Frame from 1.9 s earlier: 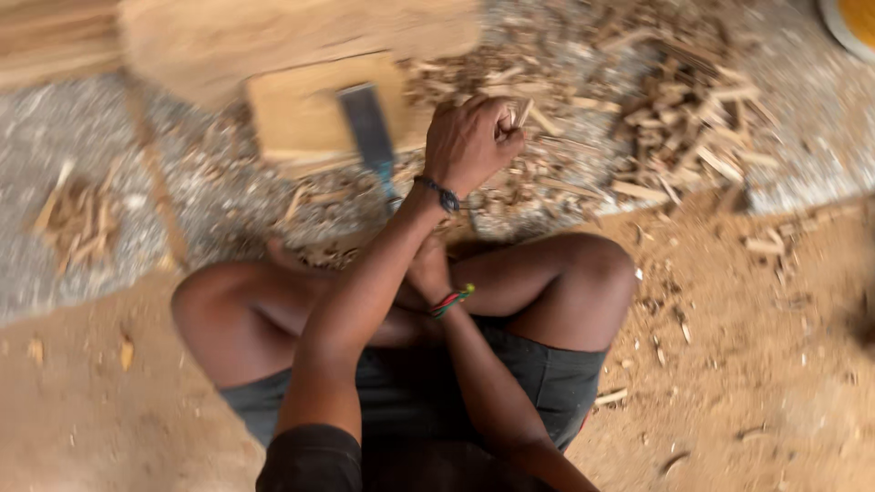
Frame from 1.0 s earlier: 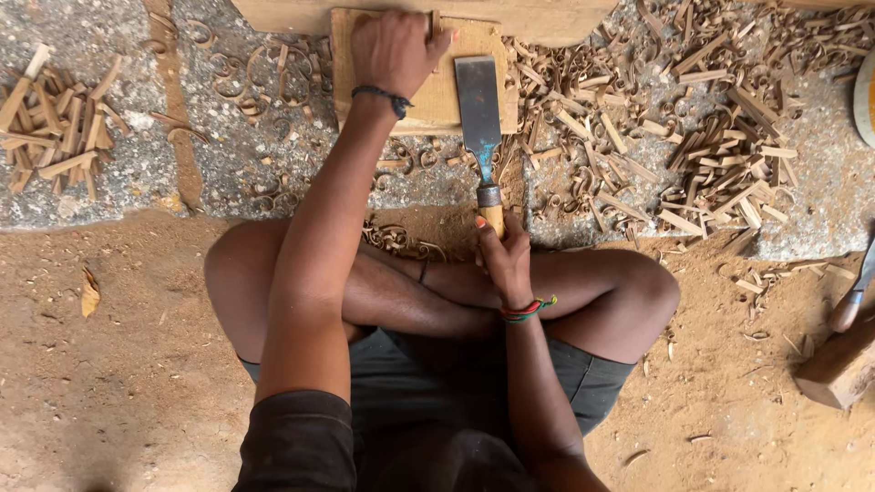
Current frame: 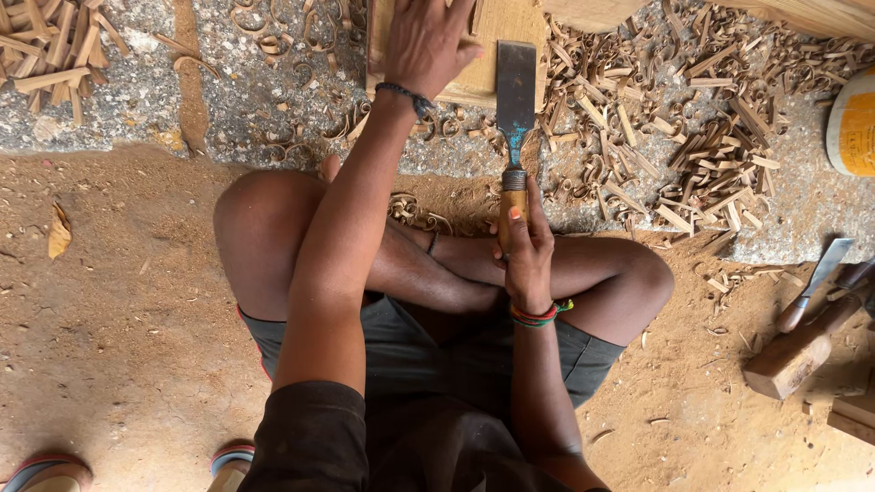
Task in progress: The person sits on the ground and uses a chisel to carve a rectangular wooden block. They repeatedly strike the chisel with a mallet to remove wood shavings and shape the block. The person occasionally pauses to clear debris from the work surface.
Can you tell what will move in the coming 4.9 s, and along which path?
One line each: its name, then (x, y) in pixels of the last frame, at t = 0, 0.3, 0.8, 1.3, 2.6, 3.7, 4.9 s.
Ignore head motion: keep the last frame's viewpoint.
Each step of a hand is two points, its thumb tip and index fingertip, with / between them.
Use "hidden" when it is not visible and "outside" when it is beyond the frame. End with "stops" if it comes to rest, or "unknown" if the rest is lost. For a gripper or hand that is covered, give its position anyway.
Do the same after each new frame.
wide chisel with wooden handle and blue neck: (514, 150) (502, 156) (499, 153) (494, 147) (487, 107) (508, 156) (508, 152)
right hand: (515, 209)/(530, 177) (514, 209)/(520, 178) (514, 206)/(515, 178) (507, 203)/(510, 176) (500, 162)/(504, 135) (519, 213)/(525, 184) (521, 208)/(526, 179)

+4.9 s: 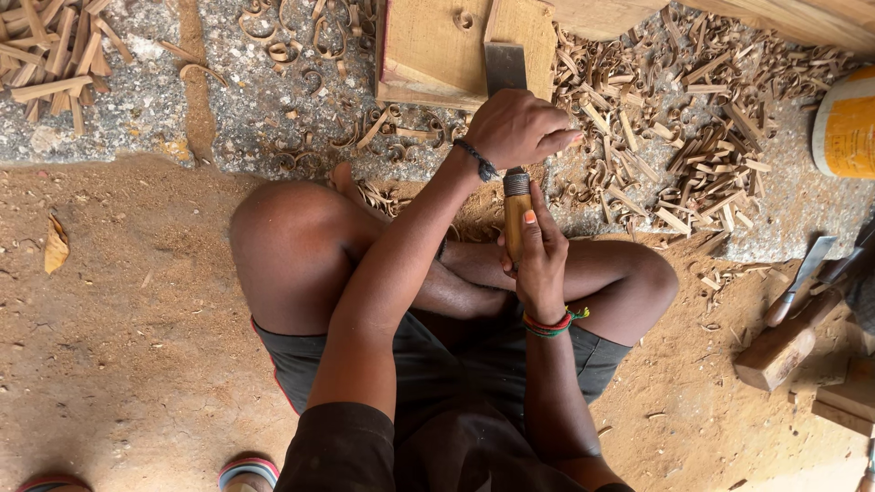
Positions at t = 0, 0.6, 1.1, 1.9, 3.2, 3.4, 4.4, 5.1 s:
wide chisel with wooden handle and blue neck: (514, 153) (514, 147) (510, 144) (512, 117) (546, 161) (545, 159) (531, 170) (516, 162)
left hand: (577, 132)/(552, 136) (574, 128)/(538, 133) (568, 125)/(533, 130) (576, 103)/(541, 106) (501, 69)/(494, 38) (501, 67)/(493, 36) (588, 147)/(603, 91) (571, 139)/(541, 140)
right hand: (530, 211)/(532, 181) (526, 205)/(531, 175) (520, 199)/(526, 171) (525, 172)/(528, 145) (537, 220)/(546, 192) (537, 218)/(544, 191) (535, 227)/(546, 196) (523, 219)/(534, 188)

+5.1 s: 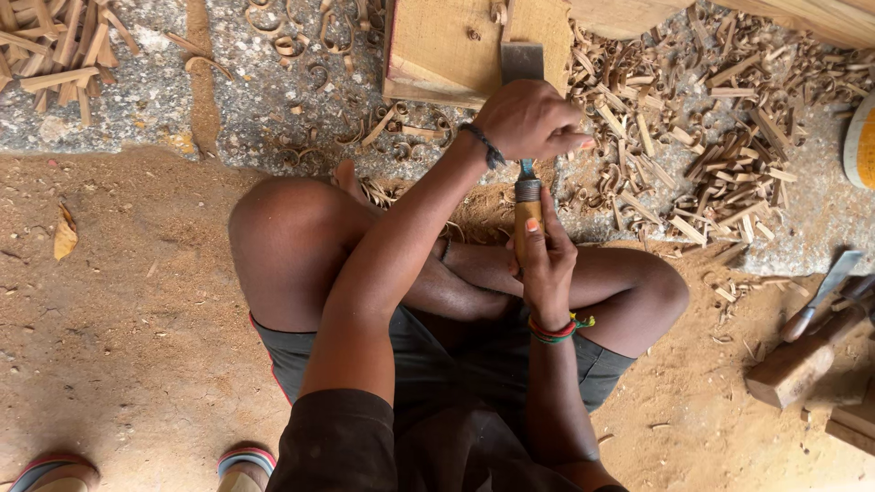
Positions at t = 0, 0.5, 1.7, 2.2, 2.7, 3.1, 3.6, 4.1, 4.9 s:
wide chisel with wooden handle and blue neck: (526, 160) (515, 154) (547, 117) (564, 164) (552, 150) (553, 166) (537, 167) (533, 163) (531, 130)
left hand: (585, 138)/(554, 138) (579, 130)/(550, 131) (584, 127)/(573, 113) (514, 68)/(513, 26) (511, 57)/(507, 24) (501, 44)/outside (595, 161)/(592, 129) (586, 142)/(547, 147) (588, 109)/(549, 110)
right hand: (530, 219)/(543, 188) (510, 215)/(530, 184) (548, 184)/(560, 149) (558, 223)/(573, 191) (549, 208)/(562, 179) (557, 224)/(565, 192) (552, 228)/(555, 195) (550, 222)/(552, 191) (540, 191)/(546, 158)

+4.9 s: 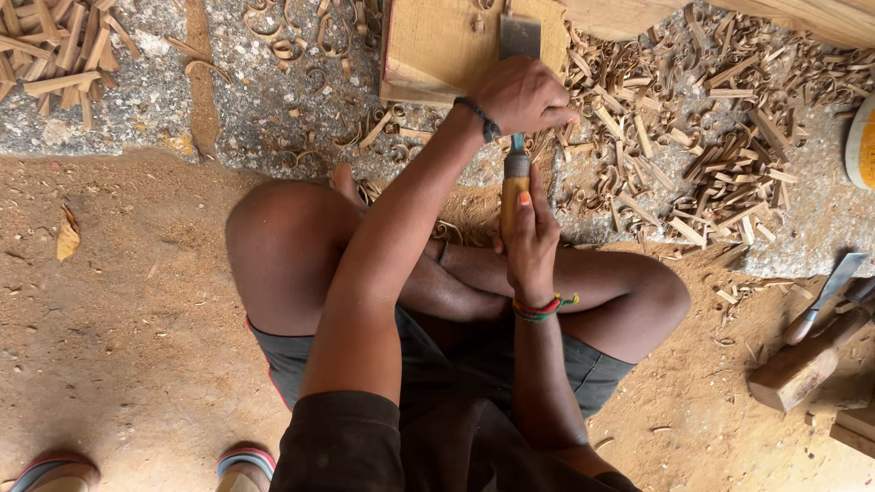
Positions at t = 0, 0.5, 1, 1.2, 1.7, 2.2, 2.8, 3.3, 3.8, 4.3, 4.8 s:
wide chisel with wooden handle and blue neck: (518, 134) (522, 115) (531, 125) (570, 157) (546, 185) (536, 177) (533, 177) (518, 167) (510, 157) (515, 121) (521, 117)
left hand: (573, 112)/(536, 114) (582, 93)/(550, 92) (569, 129)/(570, 127) (567, 143)/(574, 128) (509, 63)/(502, 31) (502, 60)/(506, 11) (566, 115)/(571, 45) (583, 156)/(551, 150) (575, 133)/(537, 137) (586, 101)/(547, 100) (575, 113)/(558, 101)
right hand: (527, 193)/(533, 161) (526, 173)/(534, 143) (553, 190)/(548, 157) (570, 230)/(576, 196) (540, 248)/(555, 215) (534, 239)/(546, 206) (538, 238)/(545, 206) (528, 228)/(533, 195) (516, 216)/(521, 186) (518, 182)/(524, 152) (543, 181)/(539, 151)

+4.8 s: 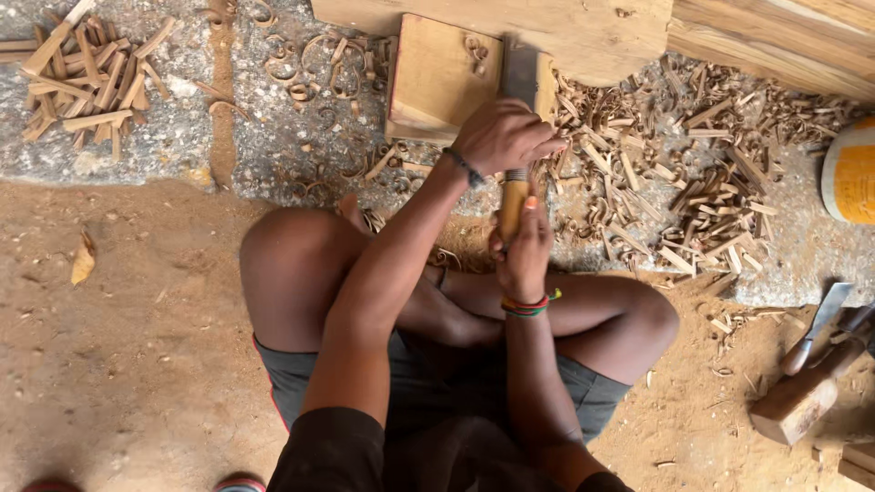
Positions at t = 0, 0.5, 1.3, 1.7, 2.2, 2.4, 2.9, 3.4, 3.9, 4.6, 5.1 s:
wide chisel with wooden handle and blue neck: (517, 145) (566, 202) (534, 192) (520, 184) (515, 170) (513, 167) (503, 153) (552, 176) (545, 191) (564, 219) (510, 223)
thin wooden peg strip: (498, 57) (497, 62) (491, 63) (499, 54) (496, 55) (496, 55) (496, 55) (496, 55) (444, 81) (304, 78) (88, 119)
left hand: (567, 142)/(551, 132) (494, 113)/(494, 75) (504, 99)/(484, 40) (521, 100)/(500, 45) (566, 164)/(549, 159) (561, 156)/(546, 155) (562, 154)/(549, 141) (503, 114)/(472, 74) (429, 116)/(414, 115) (268, 136)/(278, 120) (52, 118)/(53, 110)
right hand: (538, 200)/(534, 175) (572, 265)/(578, 238) (545, 246)/(552, 220) (535, 241)/(538, 215) (531, 221)/(534, 195) (528, 215)/(533, 190) (521, 212)/(527, 186) (553, 253)/(554, 235) (537, 283)/(541, 268) (533, 281)/(555, 267) (489, 303)/(492, 286)

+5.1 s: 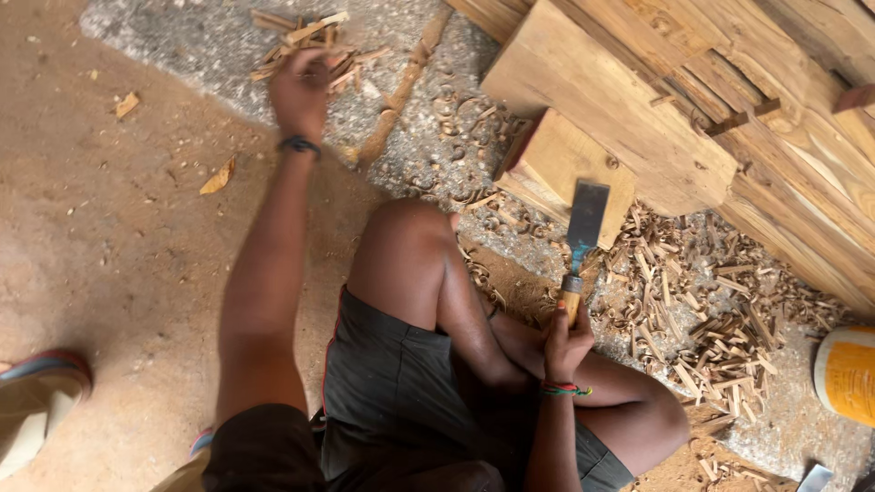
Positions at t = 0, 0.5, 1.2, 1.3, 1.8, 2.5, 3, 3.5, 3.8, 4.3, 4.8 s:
wide chisel with wooden handle and blue neck: (577, 260) (559, 222) (496, 251) stops
heap of wooden strips and offcuts: (725, 366) (725, 366) (725, 366) (725, 366) (725, 366) (727, 290) (700, 294) stops
small pale wooden stick: hidden hidden hidden hidden (741, 412) (741, 412) (741, 412) (739, 401) (766, 400) (817, 400) (830, 394)
left hand: (330, 56)/(334, 52) (415, 116)/(393, 87) (683, 343)/(719, 283) (685, 314)/(711, 264) (658, 349)/(679, 321) (707, 303)/(726, 271) (590, 289)/(600, 267) (584, 300)/(586, 275) (573, 306)/(576, 281) (563, 295)/(565, 278) (569, 288)/(572, 274)
right hand: (562, 303)/(563, 295) (591, 287)/(626, 281) (679, 312)/(673, 264) (661, 333)/(655, 277) (811, 375)/(817, 366) (767, 312)/(802, 310) (654, 402)/(666, 403) (641, 388)/(650, 382) (639, 388)/(646, 378) (693, 382)/(695, 382) (735, 376)/(747, 376)

